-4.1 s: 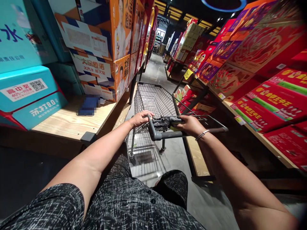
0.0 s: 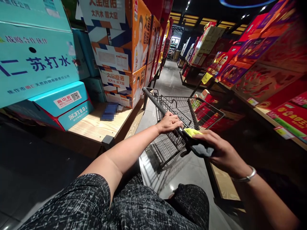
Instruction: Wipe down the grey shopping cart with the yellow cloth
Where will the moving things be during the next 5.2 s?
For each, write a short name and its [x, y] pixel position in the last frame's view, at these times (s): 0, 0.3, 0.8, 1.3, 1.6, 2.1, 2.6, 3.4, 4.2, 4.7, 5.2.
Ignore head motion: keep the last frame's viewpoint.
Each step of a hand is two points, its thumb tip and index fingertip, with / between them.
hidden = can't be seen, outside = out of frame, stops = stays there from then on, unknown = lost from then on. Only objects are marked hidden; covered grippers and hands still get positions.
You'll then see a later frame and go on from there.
grey wire shopping cart: [182, 121] [189, 123] [198, 130] [205, 139] [207, 141] [206, 140] [210, 138] [196, 136] [187, 142] [180, 128] [179, 128]
yellow and grey cloth: [198, 142] [202, 137] [195, 140] [188, 140] [186, 140] [212, 153] [175, 126] [196, 144] [175, 128] [164, 110] hidden
left hand: [182, 122]/[182, 129] [180, 122]/[172, 127] [145, 109]/[140, 108] [127, 108]/[118, 110] [142, 107]/[137, 106] [171, 120]/[164, 124] [168, 118]/[171, 115] [163, 104]/[162, 97] [170, 123]/[172, 123] [171, 127]/[174, 115] [171, 127]/[174, 119]
right hand: [198, 148]/[191, 138] [206, 142]/[201, 135] [199, 143]/[190, 138] [193, 145]/[185, 138] [192, 144]/[183, 138] [217, 158]/[209, 147] [172, 129]/[173, 118] [200, 152]/[193, 141] [174, 127]/[173, 124] [159, 118]/[158, 111] [168, 119]/[166, 115]

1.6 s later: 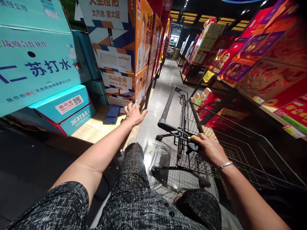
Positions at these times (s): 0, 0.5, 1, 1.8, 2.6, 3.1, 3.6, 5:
grey wire shopping cart: [216, 144] [215, 143] [221, 142] [203, 139] [194, 145] [186, 130] [185, 130] [195, 130]
yellow and grey cloth: [193, 142] [221, 155] [182, 129] [203, 146] [180, 129] [168, 110] hidden [181, 128]
left hand: [146, 109]/[141, 109] [178, 123]/[170, 127] [175, 121]/[177, 118] [168, 106]/[166, 98] [175, 125]/[176, 125] [176, 129]/[179, 116] [176, 129]/[179, 121] [175, 126]/[178, 120]
right hand: [200, 147]/[190, 140] [227, 161]/[218, 150] [179, 133]/[180, 121] [208, 155]/[200, 143] [179, 128]/[177, 125] [162, 120]/[162, 112] [172, 120]/[169, 117] [185, 131]/[182, 126]

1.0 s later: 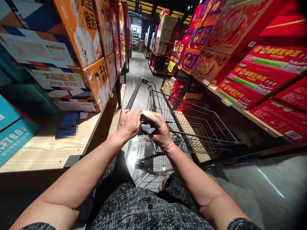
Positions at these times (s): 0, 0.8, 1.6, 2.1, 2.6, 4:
grey wire shopping cart: [180, 125] [170, 124] [165, 132] [155, 121] [155, 121] [163, 118]
yellow and grey cloth: [148, 121] [172, 131] [152, 121] [138, 105] hidden [155, 119]
left hand: [140, 115]/[142, 111] [133, 100]/[131, 92] [145, 118]/[147, 117] [147, 121]/[147, 109] [147, 121]/[149, 113] [146, 119]/[147, 112]
right hand: [146, 126]/[143, 114] [177, 137]/[169, 129] [151, 120]/[149, 118] [135, 115]/[133, 108] [144, 114]/[141, 111] [159, 121]/[156, 117]

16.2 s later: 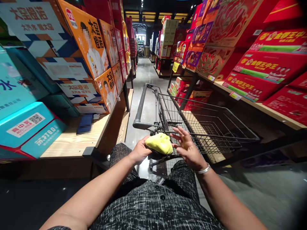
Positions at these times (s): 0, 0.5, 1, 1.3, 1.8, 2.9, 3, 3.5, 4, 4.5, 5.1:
yellow and grey cloth: [159, 144] [162, 150] [165, 155] [160, 154] [170, 167] [153, 157] [155, 163] [153, 150] [144, 127] [140, 118] [153, 127]
left hand: [160, 153]/[157, 141] [152, 151]/[147, 147] [151, 162]/[152, 145] [154, 161]/[155, 155] [166, 168]/[165, 166] [159, 164]/[158, 162] [159, 172]/[159, 170] [158, 158]/[159, 152] [131, 112]/[142, 108] [125, 107]/[139, 105] [131, 113]/[145, 121]
right hand: [173, 150]/[173, 128] [167, 151]/[175, 148] [171, 147]/[167, 150] [173, 142]/[170, 145] [164, 148]/[164, 148] [153, 182]/[148, 156] [156, 181]/[149, 155] [150, 157]/[152, 145] [146, 129]/[140, 122] [139, 128]/[137, 127] [155, 134]/[151, 133]

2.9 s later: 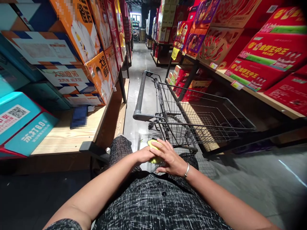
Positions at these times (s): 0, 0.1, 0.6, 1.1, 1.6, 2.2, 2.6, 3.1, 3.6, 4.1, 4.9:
grey wire shopping cart: [192, 116] [192, 116] [192, 116] [196, 119] [196, 117] [195, 118] [198, 117] [191, 116] [181, 116] [166, 109] [161, 104]
yellow and grey cloth: [154, 150] [158, 156] [155, 143] [146, 120] [141, 110] [155, 119] [167, 121] [186, 117] [186, 113] [134, 109] [134, 118]
left hand: [161, 156]/[160, 155] [161, 164]/[162, 162] [161, 151]/[161, 144] [130, 103]/[142, 98] [123, 97]/[139, 95] [131, 104]/[145, 113] [154, 100]/[153, 105] [161, 115]/[158, 111] [149, 106]/[146, 104] [130, 100]/[125, 105] [128, 101]/[121, 104]
right hand: [156, 174]/[150, 149] [159, 173]/[151, 147] [153, 150]/[154, 137] [148, 122]/[141, 115] [140, 121]/[138, 120] [156, 126]/[152, 125] [166, 125]/[164, 120] [184, 123]/[185, 116] [183, 118]/[185, 109] [135, 117]/[128, 115] [134, 126]/[128, 124]

